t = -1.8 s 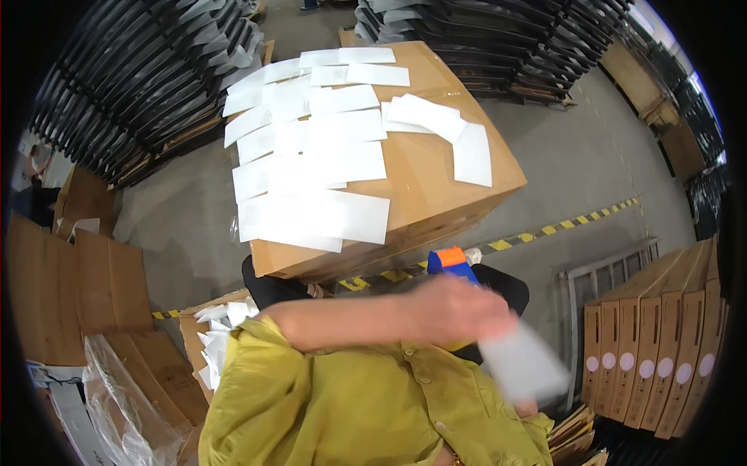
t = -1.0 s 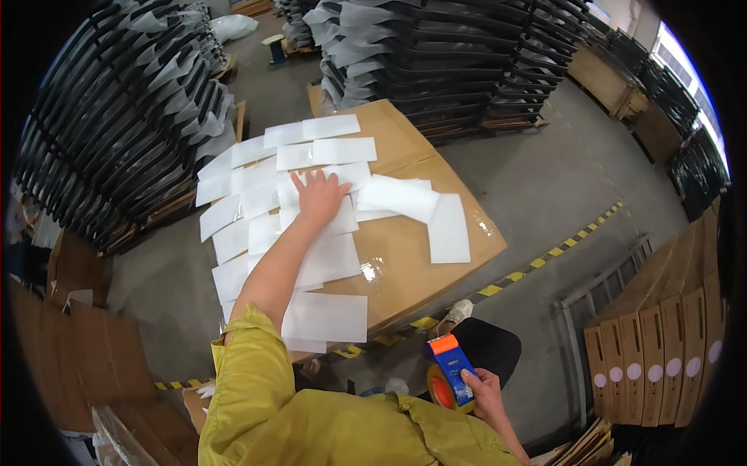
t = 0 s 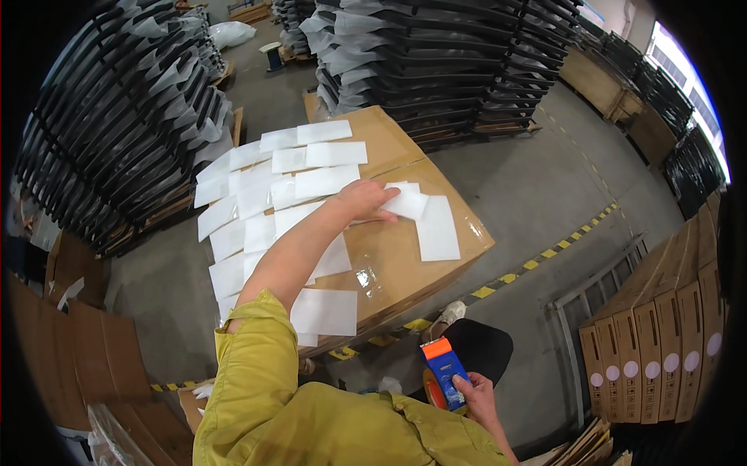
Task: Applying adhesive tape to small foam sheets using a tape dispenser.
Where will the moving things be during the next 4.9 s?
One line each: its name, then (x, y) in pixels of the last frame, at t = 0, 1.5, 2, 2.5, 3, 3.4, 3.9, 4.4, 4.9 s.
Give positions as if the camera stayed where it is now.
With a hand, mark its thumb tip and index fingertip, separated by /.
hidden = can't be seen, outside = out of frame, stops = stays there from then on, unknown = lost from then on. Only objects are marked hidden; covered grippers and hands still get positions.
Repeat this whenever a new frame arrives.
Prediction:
blue and orange tape dispenser: (444, 373) (442, 392) (444, 387) (422, 351) (430, 371) (441, 376) (446, 387) (447, 370) (440, 374)
white foam sheet: (399, 202) (378, 295) (378, 295) (382, 285) (377, 306) (384, 293) (381, 295) (460, 371) (337, 222)
left hand: (392, 217)/(394, 194) (416, 350)/(419, 364) (377, 281)/(372, 287) (376, 259)/(370, 252) (376, 323)/(394, 338) (405, 302)/(407, 298) (402, 292)/(404, 291) (396, 330)/(418, 309) (338, 233)/(317, 213)
right hand: (456, 378)/(455, 380) (456, 416)/(461, 388) (458, 409)/(462, 390) (435, 359)/(435, 355) (446, 382)/(445, 372) (453, 400)/(456, 382) (458, 413)/(465, 393) (467, 363)/(460, 371) (455, 373)/(451, 377)

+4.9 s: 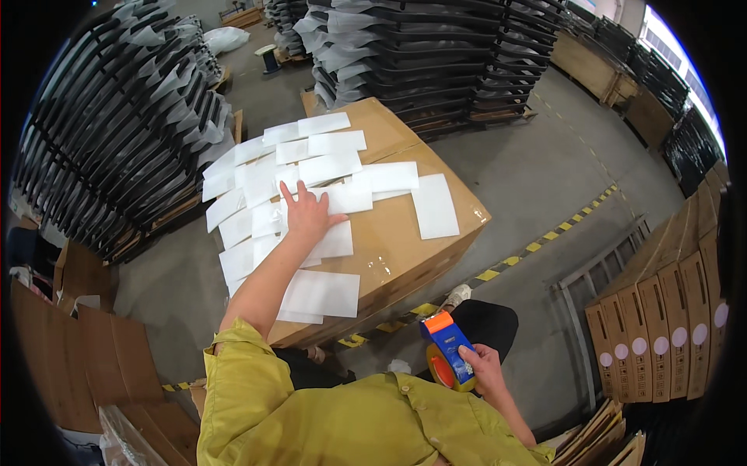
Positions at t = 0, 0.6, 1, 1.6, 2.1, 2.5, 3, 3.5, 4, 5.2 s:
blue and orange tape dispenser: (448, 349) (457, 350) (461, 346) (465, 357) (458, 355) (457, 353) (441, 319) (443, 342) (457, 353) (448, 344)
white foam sheet: (435, 206) (443, 212) (401, 249) (394, 256) (394, 256) (394, 256) (397, 252) (393, 273) (397, 246) (341, 238)
white foam sheet: (386, 176) (386, 176) (386, 176) (386, 176) (386, 176) (386, 176) (386, 176) (386, 176) (386, 176) (355, 177)
left hand: (343, 215)/(322, 199) (453, 247)/(453, 224) (404, 279)/(414, 255) (444, 313)/(446, 318) (431, 307)/(434, 323) (395, 238)/(388, 237) (378, 216)/(368, 193) (400, 283)/(413, 294) (417, 269)/(419, 266) (359, 189)/(364, 172)
right hand: (463, 347)/(459, 353) (470, 351)/(467, 354) (477, 353)/(474, 351) (481, 380)/(482, 355) (473, 379)/(476, 352) (473, 371)/(474, 353) (453, 328)/(454, 325) (461, 350)/(459, 344) (477, 367)/(475, 355) (462, 342)/(461, 348)

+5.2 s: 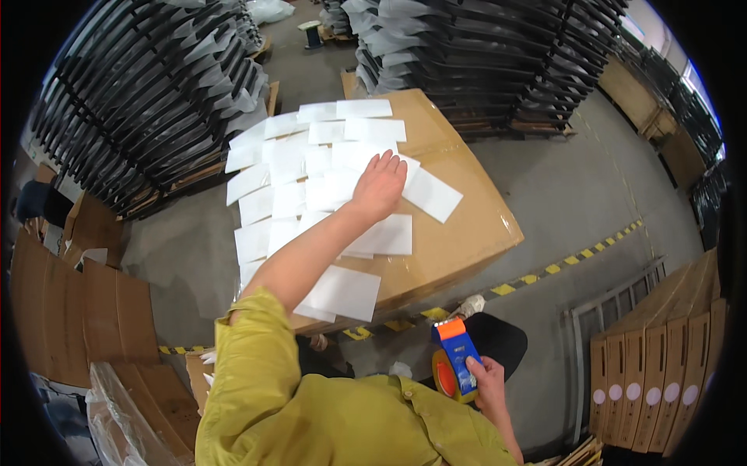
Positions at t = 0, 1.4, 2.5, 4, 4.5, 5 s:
blue and orange tape dispenser: (455, 359) (472, 362) (467, 349) (466, 384) (463, 362) (467, 358)
white foam sheet: (391, 171) (432, 255) (432, 255) (513, 392) (387, 277) (389, 280)
left hand: (393, 184)/(400, 167) (435, 296)/(437, 278) (423, 234)/(417, 232) (467, 355)/(472, 350) (374, 287)/(364, 263) (450, 218)/(444, 200)
right hand: (470, 360)/(467, 364) (486, 385)/(487, 366) (481, 366)/(483, 354) (492, 369)/(484, 369) (480, 357)/(474, 362) (482, 358)/(478, 361)

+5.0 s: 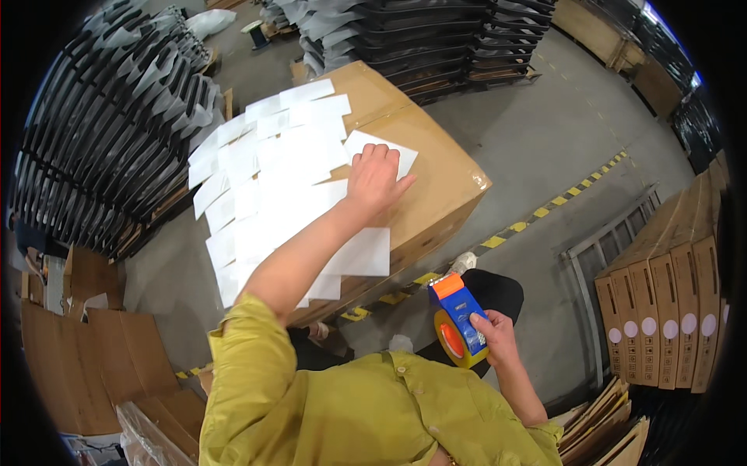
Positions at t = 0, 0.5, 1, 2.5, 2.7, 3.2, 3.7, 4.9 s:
blue and orange tape dispenser: (459, 319) (482, 313) (471, 320) (475, 302) (477, 315) (470, 307) (469, 322) (458, 170)
white foam sheet: (382, 154) (419, 186) (419, 186) (418, 230) (427, 225) (543, 374) (410, 141) (372, 170)
left hand: (408, 178)/(397, 161) (459, 240)/(450, 235) (454, 272)/(449, 273) (428, 255)/(439, 275) (446, 253)/(446, 252) (478, 348)/(490, 349) (398, 156)/(384, 134) (331, 166)/(324, 152)
right hand: (474, 316)/(471, 320) (497, 335)/(497, 317) (485, 343)/(488, 321) (492, 306)/(489, 304) (490, 326)/(489, 319) (494, 316)/(485, 322) (485, 318)/(482, 322) (450, 189)/(476, 178)

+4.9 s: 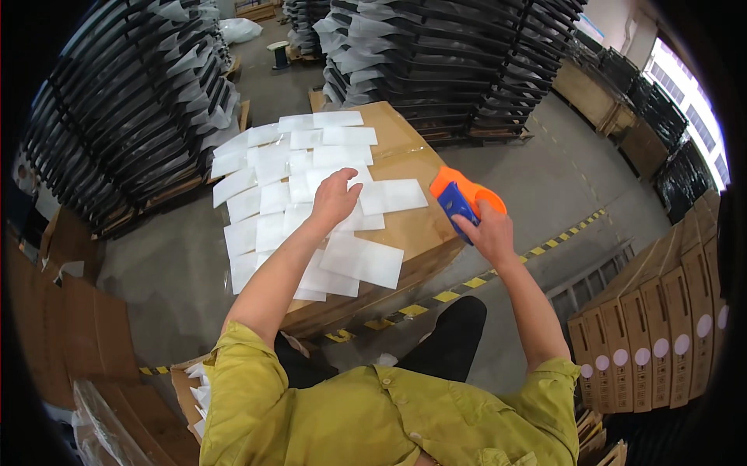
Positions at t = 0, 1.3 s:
blue and orange tape dispenser: (465, 204) (428, 156)
white foam sheet: (392, 196) (385, 173)
left hand: (358, 186)/(353, 173) (317, 160)/(315, 151)
right hand: (458, 218)/(478, 211) (396, 169)/(396, 180)

